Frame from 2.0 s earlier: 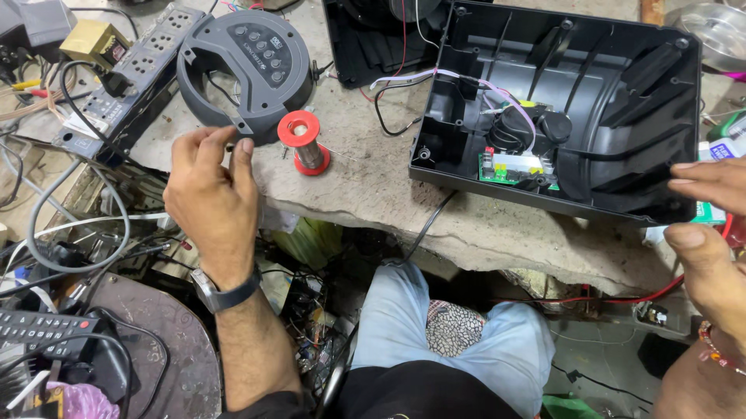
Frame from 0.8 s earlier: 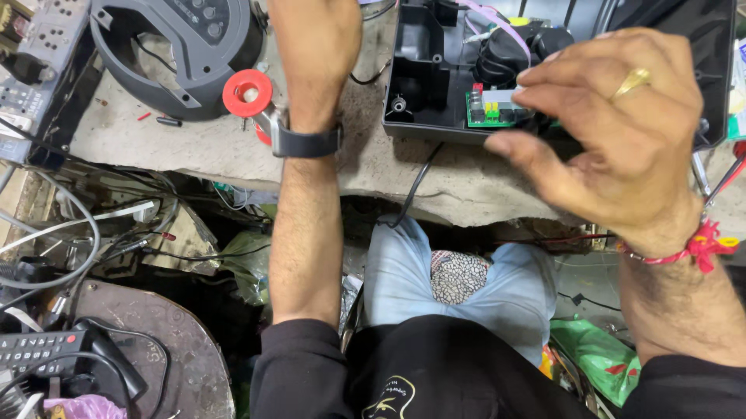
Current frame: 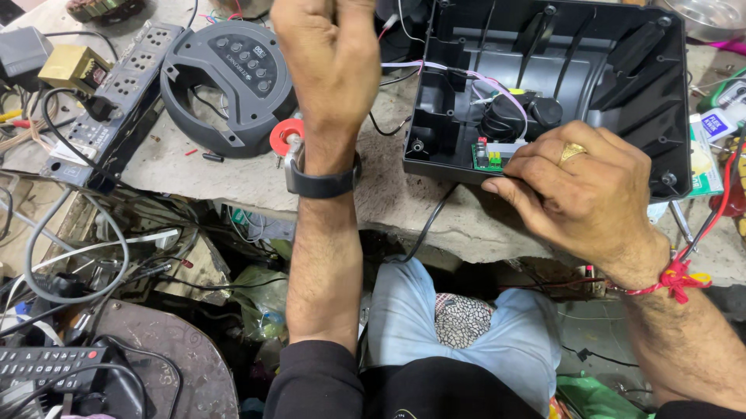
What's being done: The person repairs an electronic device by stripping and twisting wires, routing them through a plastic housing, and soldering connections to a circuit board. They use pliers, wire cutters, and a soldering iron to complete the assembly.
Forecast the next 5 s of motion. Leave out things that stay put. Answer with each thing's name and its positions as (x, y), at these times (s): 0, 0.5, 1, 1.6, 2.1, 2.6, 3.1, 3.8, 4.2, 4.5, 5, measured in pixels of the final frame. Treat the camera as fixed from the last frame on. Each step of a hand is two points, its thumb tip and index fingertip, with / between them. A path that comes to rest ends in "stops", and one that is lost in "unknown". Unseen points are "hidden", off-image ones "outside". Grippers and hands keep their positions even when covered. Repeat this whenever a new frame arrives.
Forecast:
red and blue wire with white connector: (385, 28) (431, 62) (475, 89) (512, 6) (429, 21) (373, 27) (374, 28) (379, 31) (388, 51) (385, 56) (389, 60)
left hand: outside/(351, 11) (429, 70)/(427, 37) (430, 33)/(456, 11) (424, 35)/(425, 14) (444, 38)/(428, 23) (414, 26)/(413, 24) (406, 19)/(401, 12) (424, 15)/(422, 28) (423, 43)/(419, 53) (427, 39)/(424, 48) (421, 48)/(421, 48)
right hand: (491, 180)/(515, 174) (507, 161)/(541, 130) (474, 85)/(485, 44) (502, 14)/(509, 23) outside (421, 16)/outside (418, 36)/(410, 17) (417, 29)/(413, 17) (419, 42)/(420, 13) (423, 49)/(430, 34) (424, 46)/(427, 36)

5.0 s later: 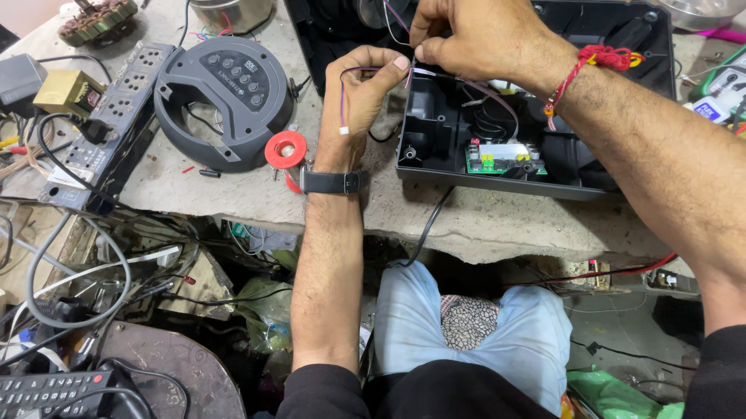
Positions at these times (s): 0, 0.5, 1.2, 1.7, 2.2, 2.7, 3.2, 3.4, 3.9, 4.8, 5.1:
red and blue wire with white connector: (379, 68) (380, 69) (384, 68) (387, 69) (391, 71) (395, 70) (393, 73) (386, 75) (375, 83) (372, 91) (375, 92)
left hand: (410, 54)/(410, 53) (408, 56)/(411, 53) (415, 57)/(415, 51) (418, 58)/(418, 50) (414, 54)/(418, 45) (416, 55)/(416, 43) (414, 58)/(413, 48) (411, 64)/(413, 54) (406, 73)/(407, 62) (403, 80)/(404, 63) (400, 85)/(405, 67)
right hand: (412, 51)/(415, 42) (424, 79)/(415, 63) (422, 43)/(418, 38) (409, 37)/(401, 17) (413, 30)/(400, 8) (420, 30)/(416, 1) (423, 30)/(419, 4) (423, 30)/(417, 4) (414, 38)/(420, 3) (495, 66)/(497, 34) (533, 117)/(542, 77)

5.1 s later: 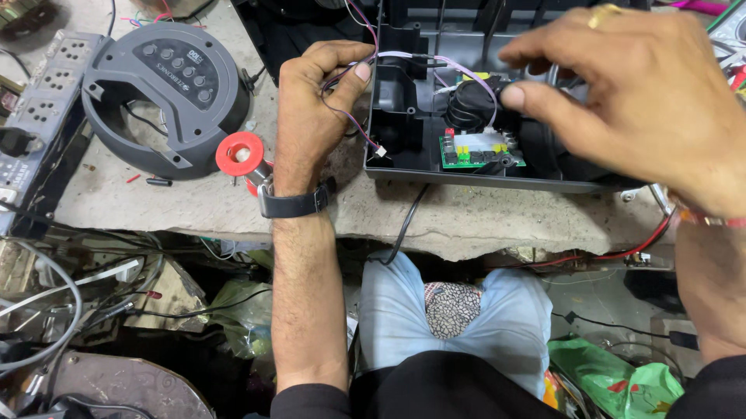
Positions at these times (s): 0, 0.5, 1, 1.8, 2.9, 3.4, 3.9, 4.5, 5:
black plastic speaker housing with circuit board: (513, 81) (513, 81) (513, 81) (498, 70) (506, 83) (508, 87) (510, 85) (509, 81) (503, 93)
red and blue wire with white connector: (338, 79) (339, 84) (355, 82) (361, 78) (359, 90) (358, 95) (355, 88) (354, 80) (352, 100)
left hand: (365, 70)/(369, 49) (363, 76)/(370, 48) (320, 116)/(369, 50) (372, 85)/(357, 39) (373, 98)/(364, 46) (375, 105)/(366, 51) (372, 109)/(363, 54) (374, 106)/(362, 47) (367, 110)/(360, 59)
right hand: (510, 105)/(518, 59) (532, 197)/(550, 170) (532, 181)/(548, 160) (520, 172)/(540, 162) (539, 202)/(566, 168) (651, 131)/(665, 98) (627, 137)/(643, 111) (590, 147)/(645, 103) (593, 153)/(642, 111)

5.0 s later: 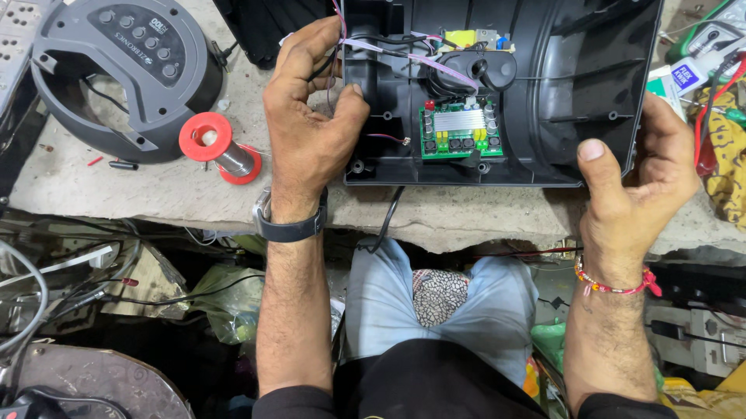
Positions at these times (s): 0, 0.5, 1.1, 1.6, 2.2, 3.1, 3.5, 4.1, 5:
black plastic speaker housing with circuit board: (495, 76) (496, 88) (494, 113) (492, 107) (499, 101) (483, 107) (479, 102) (474, 112) (491, 96)
red and blue wire with white connector: (331, 79) (332, 87) (332, 111) (323, 101) stops
left hand: (349, 90)/(341, 33) (348, 96)/(336, 39) (351, 114)/(334, 73) (338, 117)/(314, 59) (454, 204)/(455, 175) (437, 218)/(448, 196) (444, 211)/(452, 192) (441, 216)/(448, 202) (467, 216)/(434, 144)
right hand: (587, 143)/(640, 99) (591, 150)/(661, 101) (600, 165)/(617, 118) (586, 181)/(619, 135) (586, 182)/(613, 140) (471, 163)/(475, 132) (474, 158)/(472, 128) (475, 158)/(473, 132) (498, 152)/(508, 117)

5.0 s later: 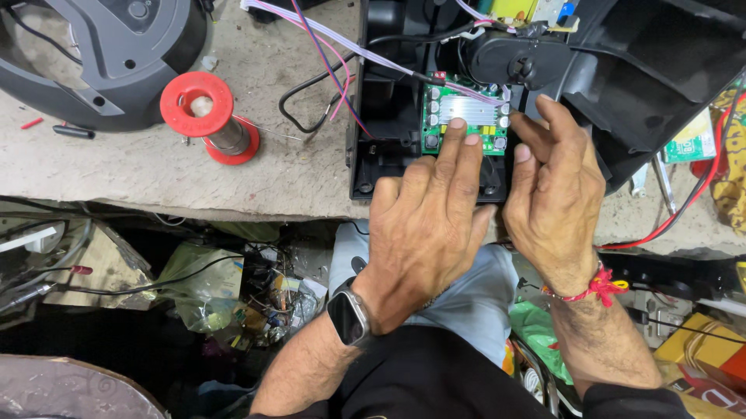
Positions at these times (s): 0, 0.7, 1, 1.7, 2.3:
black plastic speaker housing with circuit board: (530, 81) (524, 97) (519, 93) (521, 81) (517, 77)
left hand: (487, 211)/(468, 132) (452, 206)/(458, 193) (458, 209)/(459, 196) (420, 199)/(432, 189) (411, 185)/(424, 183)
right hand: (526, 144)/(548, 106) (523, 147)/(556, 106) (523, 145)/(553, 106) (522, 131)/(547, 80) (510, 131)/(517, 88)

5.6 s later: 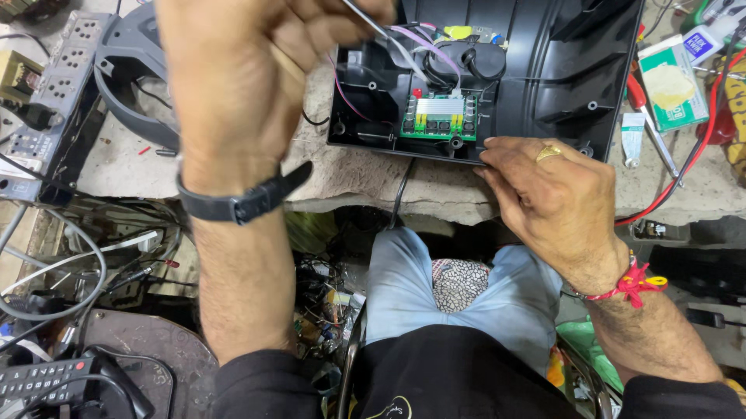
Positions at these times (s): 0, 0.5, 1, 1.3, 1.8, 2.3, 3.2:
black plastic speaker housing with circuit board: (484, 64) (482, 76) (475, 50) stops
white speaker wire: (390, 37) (381, 49) (355, 54) (343, 59) (343, 55) (354, 47) outside
left hand: outside (416, 107)/(414, 87) (412, 96)/(398, 71) (405, 92)/(387, 56) (410, 92)/(395, 49) (426, 90)/(388, 38) (440, 86)/(437, 85)
right hand: (484, 171)/(490, 153) (485, 171)/(490, 153) (461, 153)/(482, 113) (437, 134)/(442, 94) (433, 136)/(434, 99) (456, 104)/(461, 88) (584, 62)/(610, 53)

